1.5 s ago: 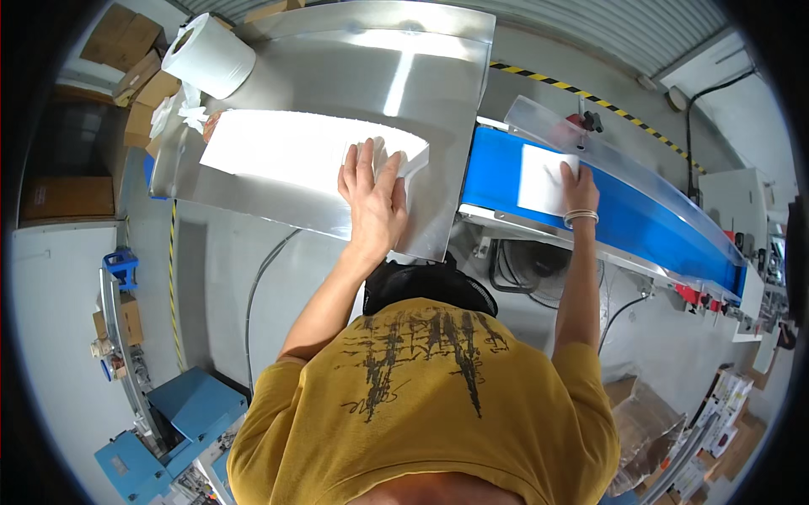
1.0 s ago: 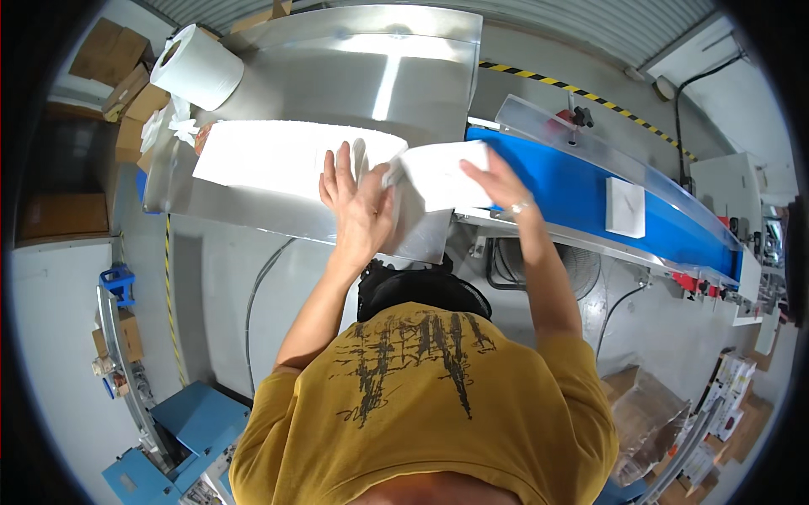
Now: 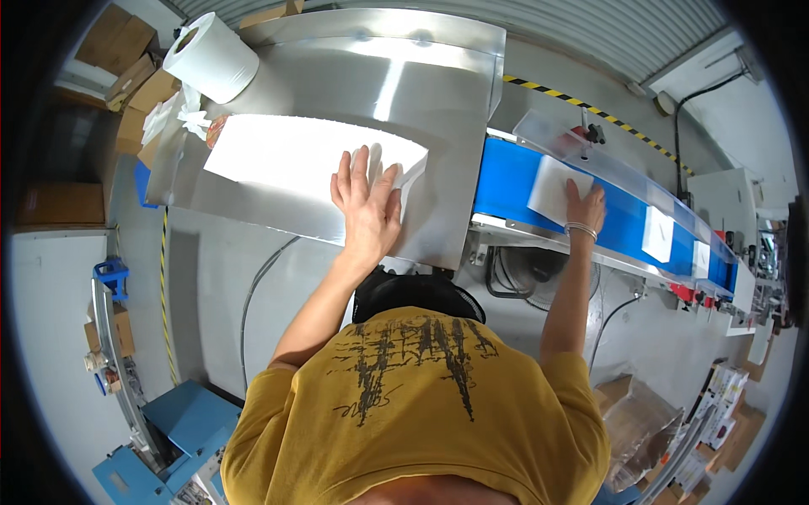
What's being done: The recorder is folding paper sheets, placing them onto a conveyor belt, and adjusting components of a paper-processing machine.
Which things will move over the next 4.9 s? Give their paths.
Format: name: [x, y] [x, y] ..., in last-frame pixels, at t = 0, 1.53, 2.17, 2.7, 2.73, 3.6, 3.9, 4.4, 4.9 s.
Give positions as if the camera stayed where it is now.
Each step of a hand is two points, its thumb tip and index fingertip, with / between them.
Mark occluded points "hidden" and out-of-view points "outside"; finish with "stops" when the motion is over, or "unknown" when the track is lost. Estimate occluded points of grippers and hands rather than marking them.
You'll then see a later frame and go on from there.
folded white napkin bundle: [556, 189] [698, 245] [698, 245] [698, 245] [698, 245] hidden hidden hidden hidden
folded white napkin bundle: hidden [544, 180] [702, 255] [702, 255] [702, 255] [702, 255] [702, 255] [702, 255] hidden
folded white napkin bundle: hidden hidden [524, 163] [659, 228] stops
folded white napkin bundle: hidden hidden hidden [377, 164] [395, 166] [596, 196] stops
folded white napkin bundle: hidden hidden hidden hidden hidden [400, 160] [536, 177] [601, 201] [601, 201]
folded white napkin bundle: hidden hidden hidden hidden hidden hidden hidden [406, 169] [564, 187]
left hand: [392, 197]/[396, 171] [372, 194]/[376, 170] [351, 190]/[354, 163] [356, 189]/[359, 166] [354, 188]/[356, 165] [343, 179]/[341, 156] [338, 184]/[340, 159] stops
right hand: [564, 183]/[586, 182] [547, 177]/[570, 168] [520, 161]/[530, 171] [412, 169]/[413, 149] [433, 166]/[435, 151] [457, 150]/[454, 151] [559, 172]/[579, 175] [422, 154]/[426, 150] [498, 153]/[518, 136]

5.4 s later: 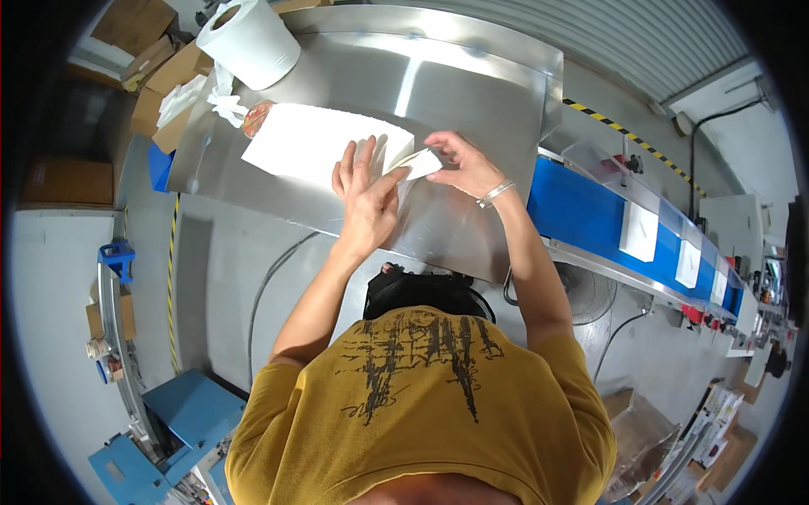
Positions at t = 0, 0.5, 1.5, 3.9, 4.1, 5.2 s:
folded white napkin bundle: [420, 164] [568, 196] [678, 258] hidden hidden hidden
folded white napkin bundle: hidden hidden hidden [548, 184] [686, 260] [686, 260]
left hand: [388, 193]/[401, 167] [381, 183]/[387, 159] [369, 185]/[379, 163] [331, 170]/[334, 147] [336, 170]/[346, 149] [333, 166]/[336, 146]
right hand: [434, 174]/[435, 143] [584, 189]/[593, 191] [558, 179]/[579, 169] [563, 181]/[574, 178] [510, 162]/[530, 143] [381, 157]/[382, 132]

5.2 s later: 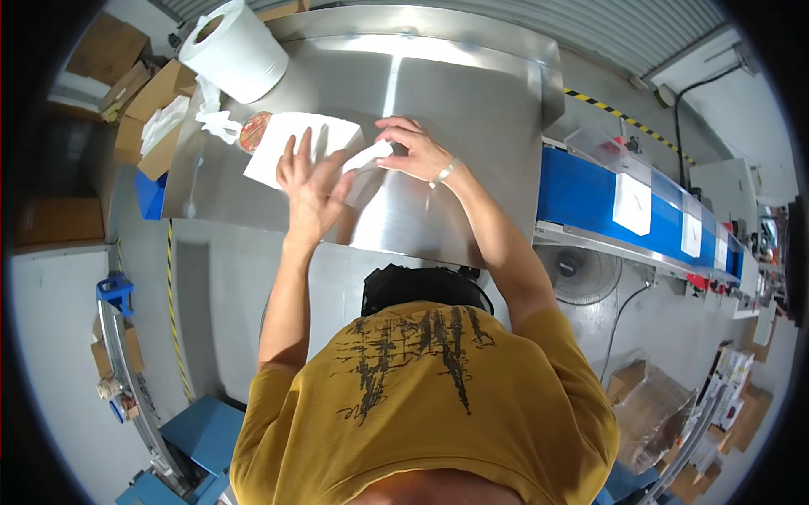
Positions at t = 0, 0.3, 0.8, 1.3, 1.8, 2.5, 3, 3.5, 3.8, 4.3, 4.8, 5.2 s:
white napkin stack: [303, 150] [303, 150] [303, 150] [303, 150] [303, 150] [303, 150] [301, 150] [394, 187] [442, 198] [436, 189] stops
folded white napkin bundle: [369, 157] [524, 167] [694, 239] [694, 239] [694, 239] [694, 239] hidden hidden hidden hidden hidden hidden
folded white napkin bundle: hidden hidden [338, 132] [562, 176] [677, 223] [677, 223] [677, 223] [677, 223] [677, 223] hidden hidden hidden
folded white napkin bundle: hidden hidden hidden hidden [310, 161] [723, 242] [723, 242] [723, 242] [723, 242] [723, 242] hidden hidden
folded white napkin bundle: hidden hidden hidden hidden hidden hidden [357, 139] [609, 193] [738, 258] stops
folded white napkin bundle: hidden hidden hidden hidden hidden hidden hidden hidden hidden [686, 246] [680, 244] [603, 209]
left hand: [340, 175]/[343, 155] [322, 170]/[324, 144] [333, 173]/[334, 153] [309, 172]/[313, 148] [319, 172]/[319, 153] [304, 170]/[310, 148] [292, 166]/[263, 126] [408, 197]/[387, 154] [468, 225]/[473, 190] [473, 231]/[490, 210] [472, 229]/[489, 207] [468, 221]/[477, 197]
right hand: [387, 161]/[385, 135] [542, 170]/[553, 162] [370, 160]/[366, 133] [578, 170]/[594, 171] [373, 156]/[369, 135] [484, 144]/[495, 125] [411, 144]/[411, 141] [600, 185]/[604, 184] [602, 191]/[617, 176] [509, 217]/[506, 187] [501, 215]/[499, 191] [577, 186]/[576, 182]

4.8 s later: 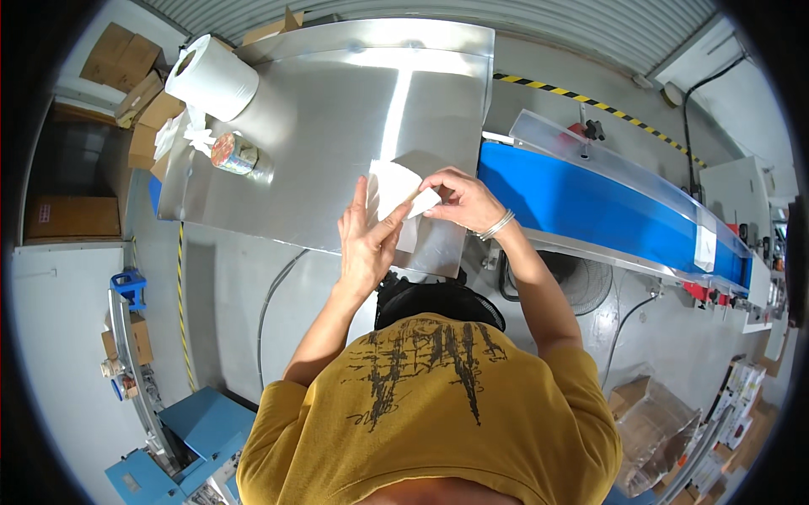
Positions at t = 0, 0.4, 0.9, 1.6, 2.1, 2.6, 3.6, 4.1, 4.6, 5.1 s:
white napkin stack: [394, 191] [395, 194] [394, 194] [384, 188] [375, 186] [385, 204] [376, 201] [385, 213] [429, 219] [593, 198]
folded white napkin bundle: [425, 202] [507, 195] [691, 237] [691, 237] [691, 237] hidden hidden hidden hidden hidden
folded white napkin bundle: hidden hidden hidden [487, 196] [597, 204] [597, 204] hidden hidden hidden hidden
folded white napkin bundle: hidden hidden hidden hidden hidden hidden [396, 215] [515, 191] [637, 214] [637, 214]
left hand: [395, 228]/[407, 205] [389, 220]/[394, 196] [386, 220]/[399, 201] [380, 213]/[384, 190] [371, 210]/[374, 186] [364, 225]/[364, 200] [382, 231]/[378, 213] [365, 228]/[373, 209] [396, 224]/[413, 201] [423, 221]/[429, 186]
right hand: [430, 214]/[426, 190] [532, 182]/[534, 178] [443, 213]/[442, 173] [517, 181]/[519, 178] [478, 198]/[489, 154] [398, 224]/[400, 176] [415, 220]/[410, 203] [537, 182]/[537, 186] [437, 239]/[440, 186] [613, 191]/[618, 192]

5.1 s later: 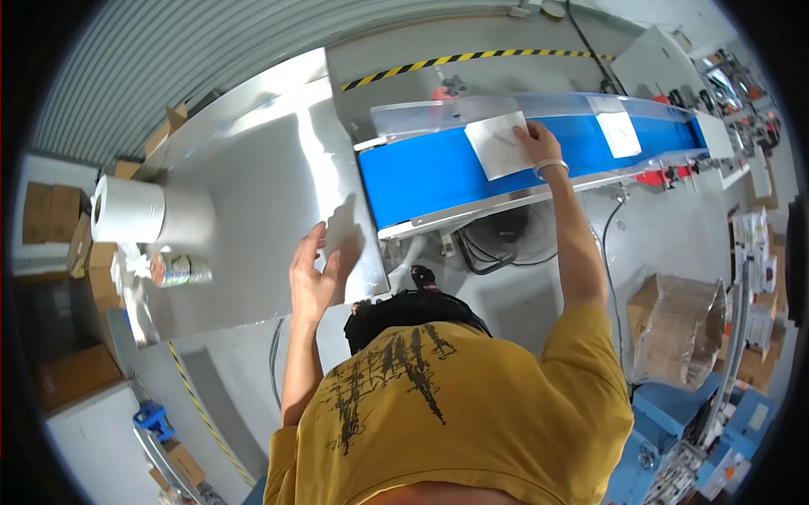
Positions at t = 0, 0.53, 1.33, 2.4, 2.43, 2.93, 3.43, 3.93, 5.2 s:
white napkin stack: [499, 145] [590, 132] hidden hidden hidden hidden hidden hidden hidden
left hand: [334, 254]/[322, 222] [357, 250]/[351, 228] [383, 241]/[382, 213] outside outside outside outside outside outside/[526, 504]
right hand: [515, 128]/[522, 126] [567, 152]/[592, 139] [386, 359]/[395, 347] outside outside outside outside outside outside

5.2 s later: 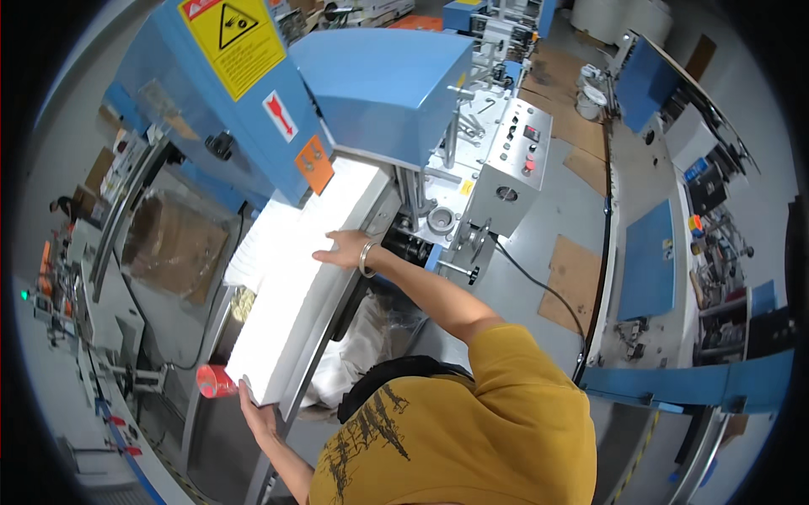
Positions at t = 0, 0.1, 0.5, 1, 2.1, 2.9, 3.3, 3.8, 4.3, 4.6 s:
red can: [216, 381] [216, 381] [216, 381] [216, 381] [205, 384] [279, 298] [312, 277] [317, 272] stops
long row of white napkins: [284, 316] [287, 315] [282, 313] [258, 379] [242, 403] [250, 389] [252, 394] [239, 404] [232, 452] [231, 456]
left hand: [237, 384]/[244, 373] [245, 370]/[250, 366] [247, 371]/[246, 363] [234, 438]/[233, 430] [233, 448]/[227, 443] [231, 450]/[229, 446] [230, 454]/[229, 452] [225, 451]/[231, 445] [211, 480]/[219, 468] [222, 475]/[221, 462]
right hand: [314, 259]/[330, 236] [313, 258]/[329, 232] [311, 273]/[323, 239] [274, 295]/[296, 290] [214, 390]/[208, 357] [292, 306]/[268, 276] [312, 287]/[304, 254] [234, 328]/[257, 321] [234, 374]/[257, 365] [237, 409]/[252, 374]

